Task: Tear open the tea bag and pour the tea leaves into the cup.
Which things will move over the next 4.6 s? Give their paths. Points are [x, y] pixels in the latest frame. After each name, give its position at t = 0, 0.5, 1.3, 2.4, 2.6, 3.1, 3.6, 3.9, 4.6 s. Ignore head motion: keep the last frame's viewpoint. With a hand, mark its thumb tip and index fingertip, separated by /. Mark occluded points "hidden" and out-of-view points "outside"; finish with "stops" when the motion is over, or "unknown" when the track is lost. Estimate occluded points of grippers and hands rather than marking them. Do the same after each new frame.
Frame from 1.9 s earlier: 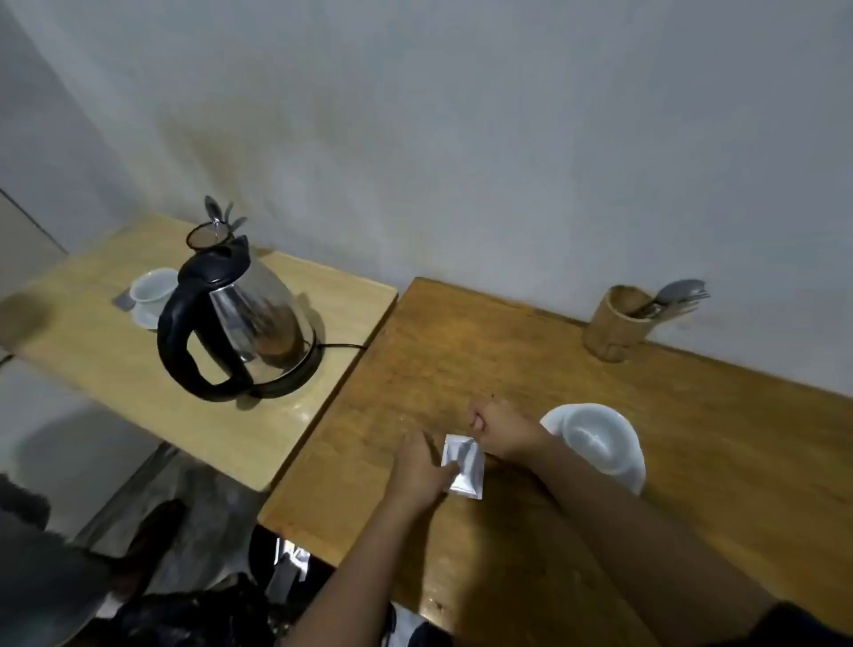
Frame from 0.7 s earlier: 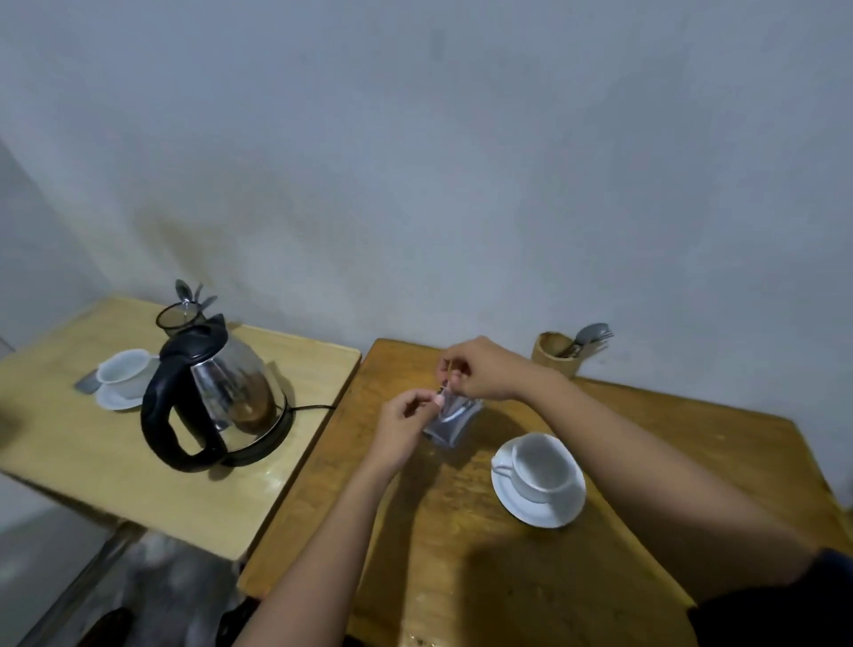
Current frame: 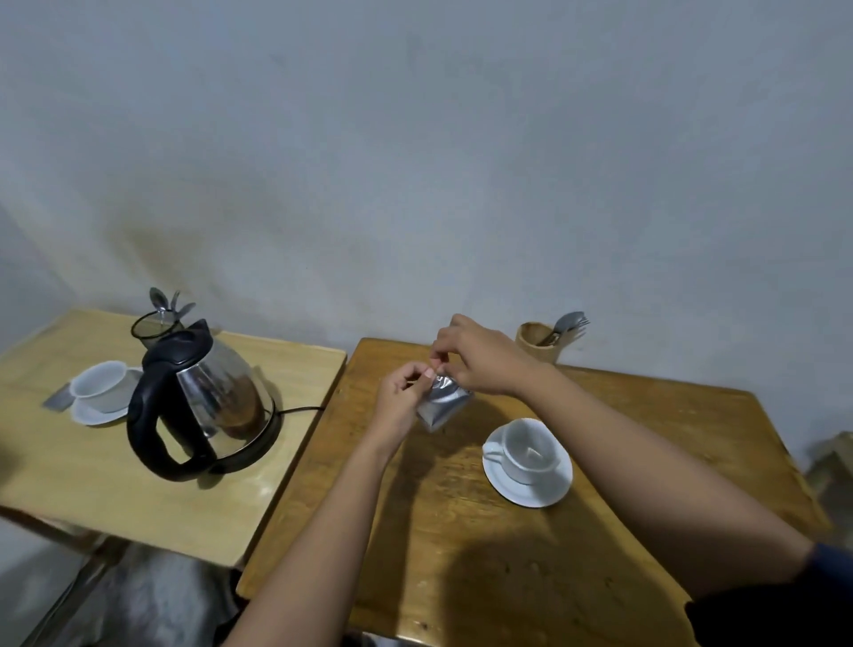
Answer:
silver foil tea sachet: [443, 400] [370, 391] [352, 418] [558, 423] [560, 435] [549, 428] [545, 429] [540, 430] [535, 430]
torn foil strip: hidden [383, 384] [420, 504] hidden hidden hidden hidden hidden hidden
left hand: [435, 371]/[438, 383] [360, 364]/[367, 373] [335, 399]/[344, 402] [550, 421]/[545, 392] [550, 421]/[553, 407] [531, 423]/[532, 420] [528, 423]/[529, 427] [525, 425]/[524, 432] [523, 424]/[524, 434]
right hand: [440, 365]/[433, 366] [397, 397]/[393, 400] [432, 483]/[418, 492] [580, 414]/[574, 412] [579, 417]/[567, 418] [554, 418]/[550, 410] [553, 412]/[546, 413] [547, 416]/[545, 416] [545, 430]/[549, 431]

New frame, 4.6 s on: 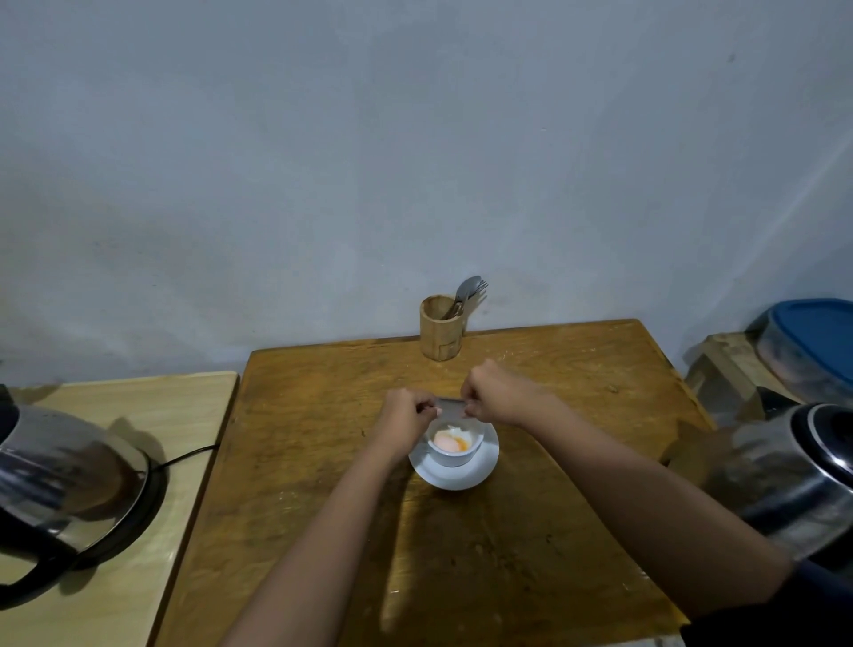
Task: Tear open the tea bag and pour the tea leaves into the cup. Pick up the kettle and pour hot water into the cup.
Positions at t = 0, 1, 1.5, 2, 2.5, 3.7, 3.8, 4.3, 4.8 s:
silver foil tea sachet: [452, 412] [364, 491] [353, 519] [350, 522] [348, 525] [344, 516] stops
steel electric kettle with black handle: [777, 477] [777, 477] [777, 477] [777, 477] [777, 477] [797, 505] [794, 503] [795, 495] [678, 434]
left hand: [440, 409]/[442, 420] [346, 493]/[349, 484] [325, 516]/[340, 513] [329, 529]/[337, 511] [335, 542]/[336, 509] [417, 438]/[418, 439] [418, 439]/[418, 437] [426, 442]/[419, 438] [424, 442]/[425, 439]
right hand: [462, 410]/[467, 409] [373, 490]/[382, 467] [352, 529]/[359, 506] [357, 525]/[356, 507] [363, 537]/[354, 500] outside outside outside [842, 379]/[815, 402]

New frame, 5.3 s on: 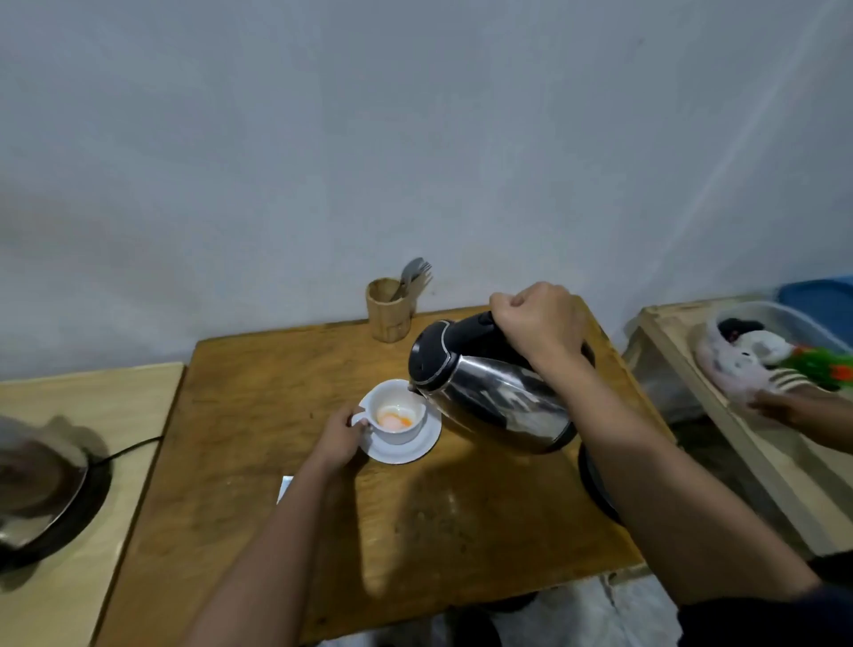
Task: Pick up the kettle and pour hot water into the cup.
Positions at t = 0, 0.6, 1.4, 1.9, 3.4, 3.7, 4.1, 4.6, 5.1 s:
steel electric kettle with black handle: [493, 387] [479, 372] [478, 366] [476, 365] [475, 364] [477, 362] stops
right hand: [506, 298]/[521, 328] [451, 295]/[471, 317] [440, 292]/[458, 314] [436, 292]/[455, 314] [433, 287]/[450, 311] [432, 287]/[449, 311] [438, 287]/[456, 311] stops

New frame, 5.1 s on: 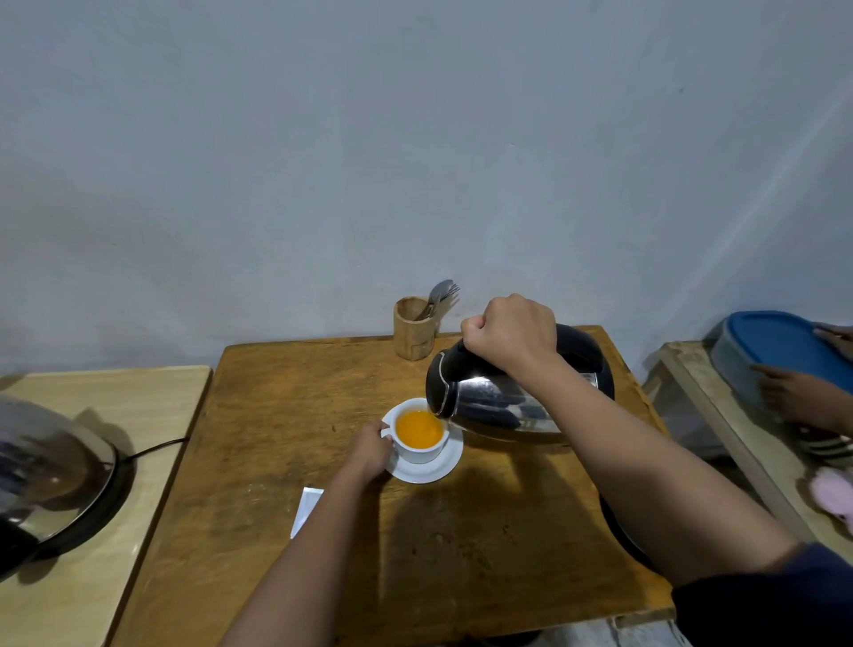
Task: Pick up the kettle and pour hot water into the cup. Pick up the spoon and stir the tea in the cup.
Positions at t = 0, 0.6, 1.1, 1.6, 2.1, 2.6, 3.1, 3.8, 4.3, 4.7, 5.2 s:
steel electric kettle with black handle: [513, 386] [507, 387] [508, 387] [511, 380] [521, 422] [638, 445] [714, 485] [722, 495] [721, 497] [717, 459] [717, 459]
right hand: [478, 312]/[495, 338] [471, 312]/[489, 336] [469, 315]/[486, 340] [470, 308]/[488, 332] [565, 331]/[570, 363] [770, 426]/[746, 439] outside/[842, 514] outside outside/[846, 557] outside/[824, 461] [489, 331]/[483, 344]

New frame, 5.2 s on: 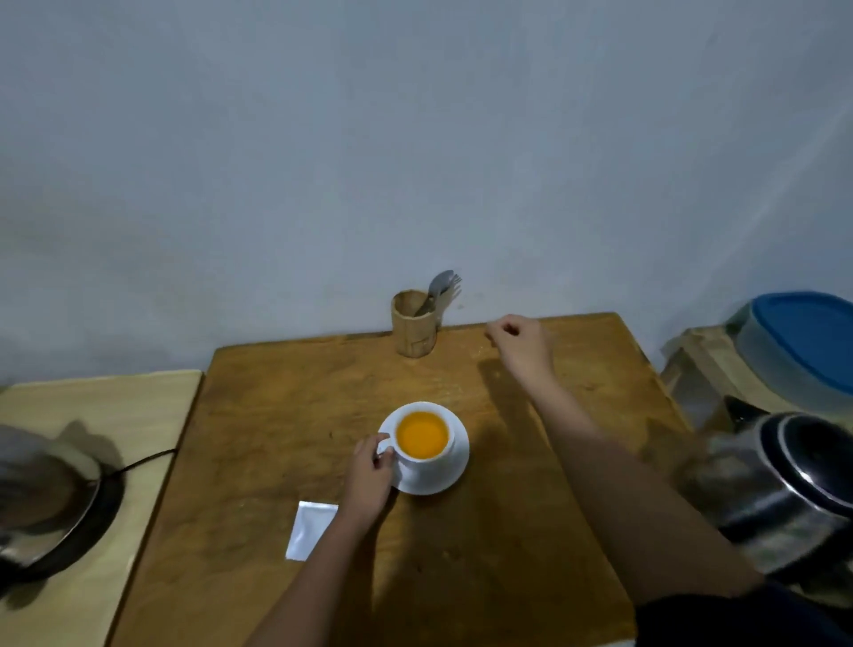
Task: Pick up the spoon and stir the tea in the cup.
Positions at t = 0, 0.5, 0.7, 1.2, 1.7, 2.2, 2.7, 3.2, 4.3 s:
metal spoon: [432, 292] [432, 292] [431, 293] [423, 294] [386, 262] [440, 410] [427, 416] [420, 413] [425, 420]
right hand: [492, 328]/[486, 343] [414, 310]/[427, 306] [418, 306]/[423, 305] [420, 298]/[419, 302] [390, 270]/[388, 269] [454, 393]/[455, 399] [434, 400]/[426, 401] [415, 400]/[414, 409] [427, 404]/[429, 414]

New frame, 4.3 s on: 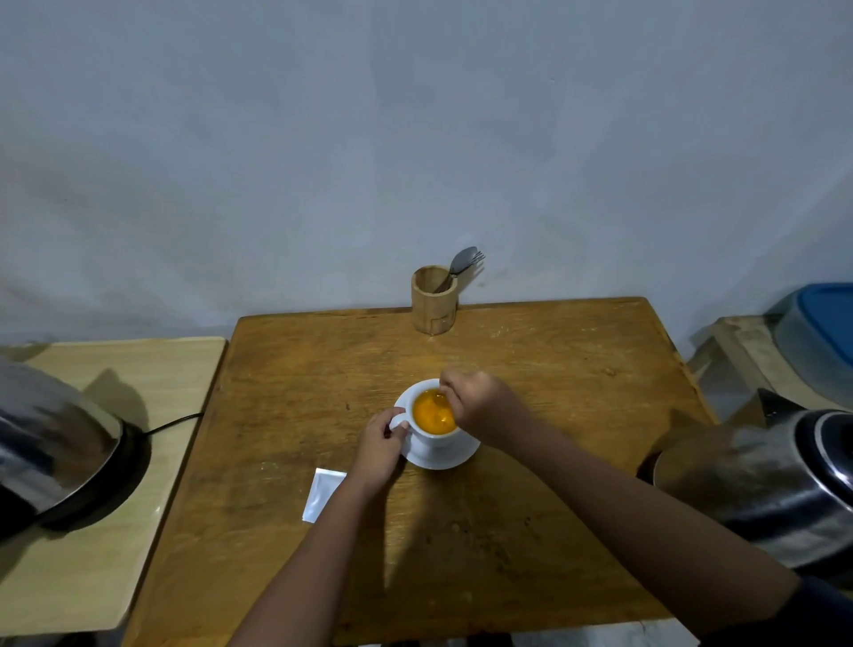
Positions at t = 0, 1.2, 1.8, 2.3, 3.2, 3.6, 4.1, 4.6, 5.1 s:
metal spoon: [443, 398] [439, 412] [445, 406] [434, 399] [441, 397] [444, 409] [446, 385] [491, 339] [520, 432]
right hand: [444, 383]/[446, 392] [435, 394]/[440, 398] [442, 391]/[445, 394] [434, 387]/[438, 396] [441, 381]/[443, 385] [441, 395]/[442, 401] [449, 377]/[445, 377] [546, 339]/[536, 337] [559, 440]/[558, 443]

